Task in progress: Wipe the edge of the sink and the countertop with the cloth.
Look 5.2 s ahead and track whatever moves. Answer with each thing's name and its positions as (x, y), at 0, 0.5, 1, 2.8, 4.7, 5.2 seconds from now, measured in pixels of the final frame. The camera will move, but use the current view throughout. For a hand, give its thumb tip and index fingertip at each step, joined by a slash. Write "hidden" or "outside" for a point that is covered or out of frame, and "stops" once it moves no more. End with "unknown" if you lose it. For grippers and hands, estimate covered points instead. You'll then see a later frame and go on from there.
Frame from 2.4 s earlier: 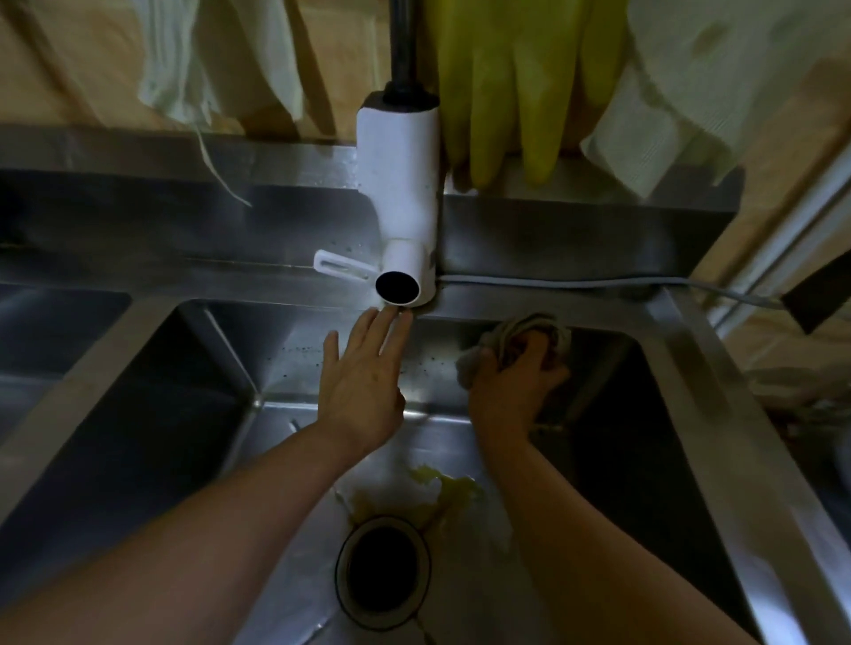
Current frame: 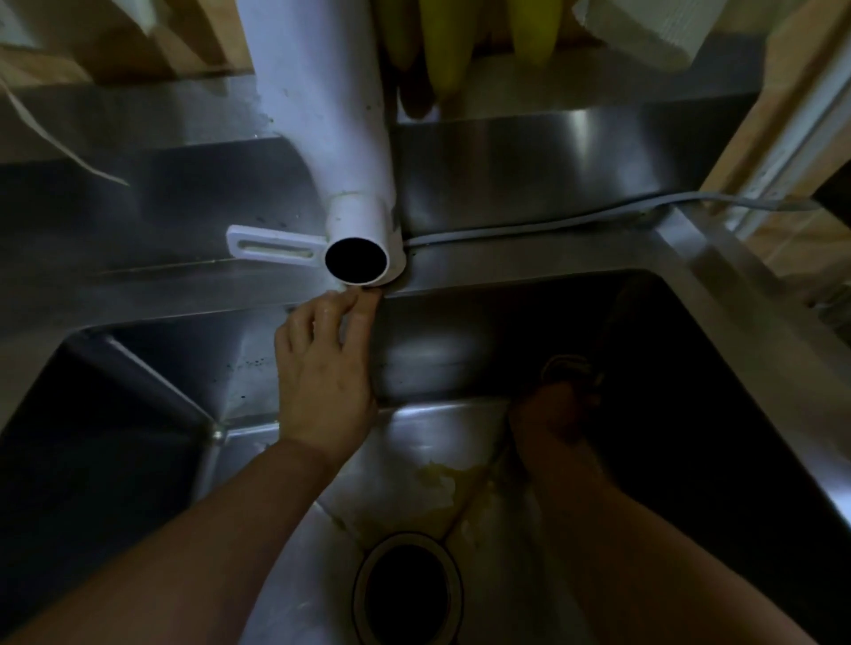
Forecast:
grey cleaning cloth: hidden (434, 389) (513, 370) (232, 348) (245, 409) (288, 416)
left hand: (355, 361)/(362, 288) (343, 366)/(365, 295) (219, 389)/(235, 280) (32, 419)/(39, 340) (21, 407)/(33, 342) (22, 408)/(34, 344)

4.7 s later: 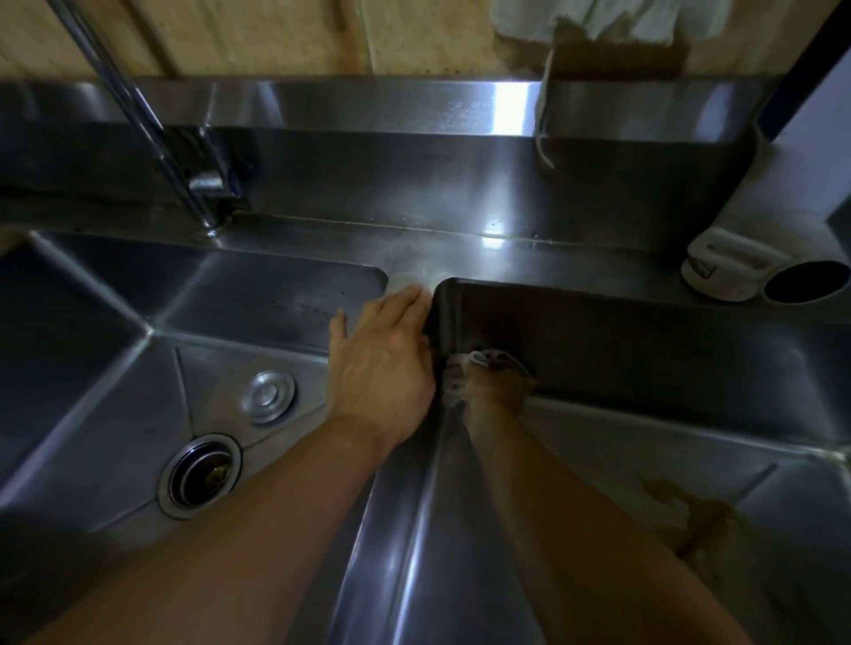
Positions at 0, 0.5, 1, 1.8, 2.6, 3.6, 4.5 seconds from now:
grey cleaning cloth: (487, 372) (523, 390) (560, 407) (568, 492) (735, 446) (798, 516) (823, 587)
left hand: (419, 330)/(425, 281) (418, 331)/(424, 282) (417, 335)/(424, 283) (418, 337)/(427, 287) (527, 517)/(545, 458) (527, 584)/(549, 518) outside/(528, 566)

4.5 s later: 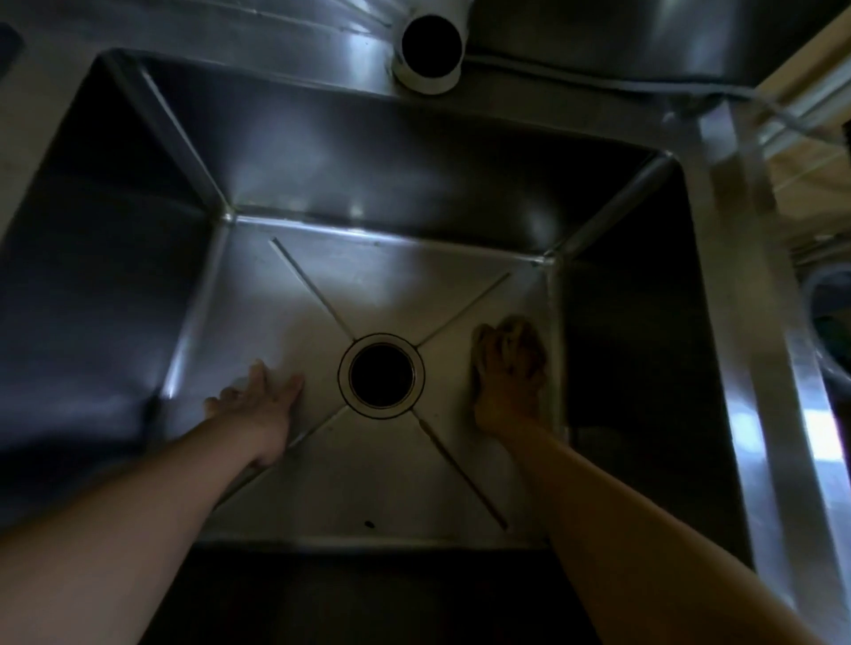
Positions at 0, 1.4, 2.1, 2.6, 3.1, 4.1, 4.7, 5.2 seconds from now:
grey cleaning cloth: (508, 348) (390, 405) (371, 374) (310, 374) (381, 343) (435, 390) (207, 364) outside
left hand: (273, 432)/(298, 368) (236, 489)/(282, 402) (214, 504)/(254, 427) (216, 474)/(231, 417) (240, 442)/(262, 374) (26, 487)/(114, 302) outside outside
right hand: (491, 384)/(494, 323) (397, 414)/(398, 380) (371, 396)/(365, 362) (300, 391)/(295, 367) (376, 370)/(370, 362) (412, 392)/(428, 366) (240, 353)/(197, 261) outside

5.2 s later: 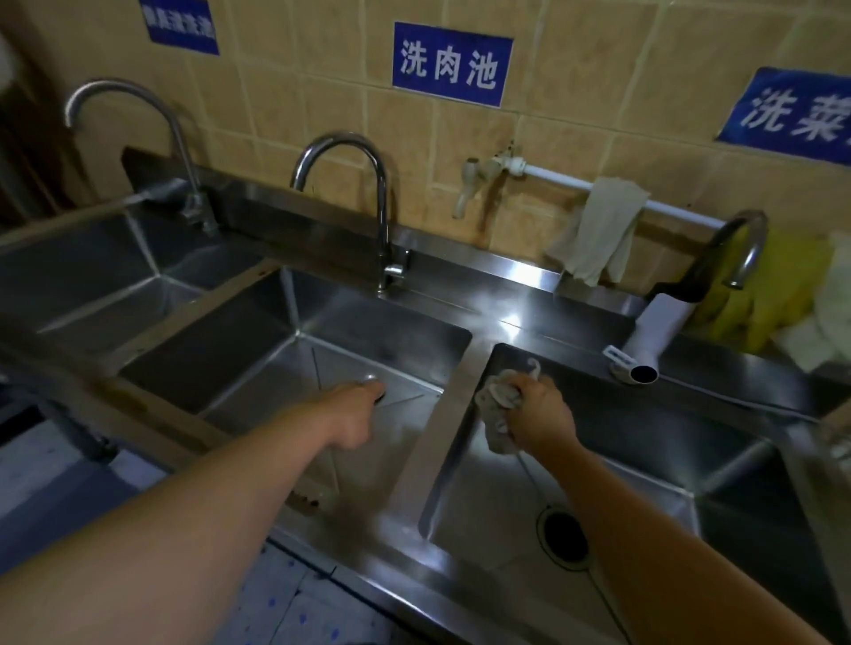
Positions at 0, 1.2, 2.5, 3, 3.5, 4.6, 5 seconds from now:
grey cleaning cloth: (503, 406) (409, 340) (427, 325) (473, 341) (538, 347) (502, 321) (573, 340)
left hand: (363, 423)/(382, 380) (398, 320)/(408, 309) (439, 279)/(432, 270) (482, 306)/(474, 305) (504, 322)/(519, 326) (442, 316)/(456, 314) (446, 324)/(462, 314)
right hand: (507, 393)/(504, 374) (416, 340)/(408, 314) (452, 314)/(453, 290) (517, 325)/(511, 337) (550, 340)/(564, 338) (496, 326)/(496, 317) (564, 342)/(563, 341)

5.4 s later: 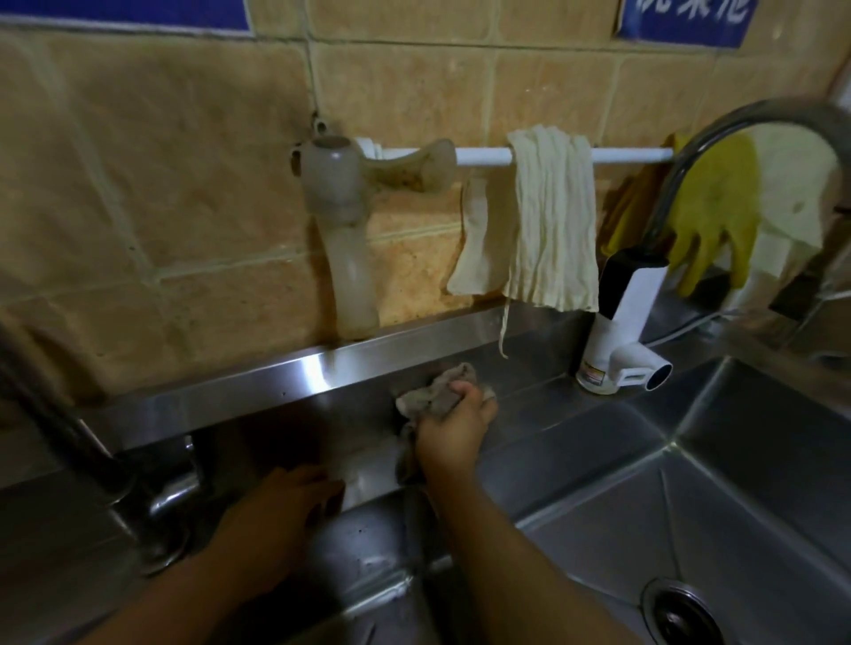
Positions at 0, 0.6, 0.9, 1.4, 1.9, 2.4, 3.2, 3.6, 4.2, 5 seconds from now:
grey cleaning cloth: (432, 406) (401, 383) (456, 343) (329, 385) (279, 421) (303, 447) (437, 408) (316, 477) (323, 485) (404, 450)
left hand: (331, 513)/(359, 473) (315, 519)/(354, 476) (263, 599)/(279, 530) outside/(163, 558) outside/(154, 588) outside/(146, 595) (133, 619)/(144, 588) (140, 623)/(150, 586) (119, 639)/(151, 578) (255, 580)/(281, 507)
right hand: (436, 405)/(447, 387) (393, 420)/(398, 347) (424, 377)/(462, 315) (332, 426)/(320, 358) (293, 445)/(273, 380) (287, 464)/(332, 419) (437, 414)/(454, 395) (292, 502)/(304, 486) (320, 524)/(314, 455) (384, 474)/(405, 432)

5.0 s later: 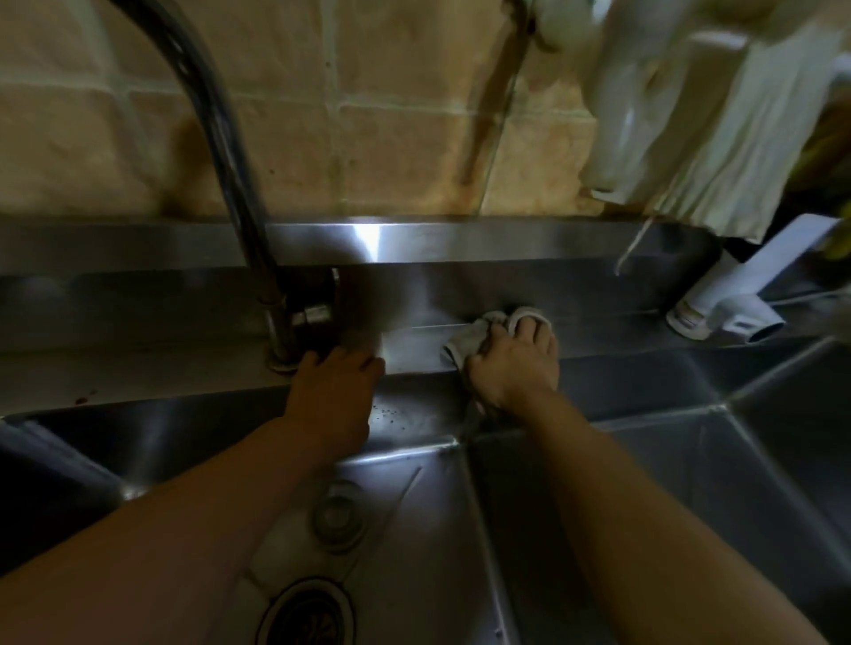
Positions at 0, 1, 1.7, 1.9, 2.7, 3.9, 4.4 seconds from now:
grey cleaning cloth: (492, 336) (593, 535) (631, 631) outside outside outside outside
left hand: (360, 400)/(384, 352) (392, 532)/(416, 450) outside outside outside outside outside
right hand: (472, 350)/(493, 322) (562, 564)/(598, 491) outside/(616, 572) outside outside outside outside

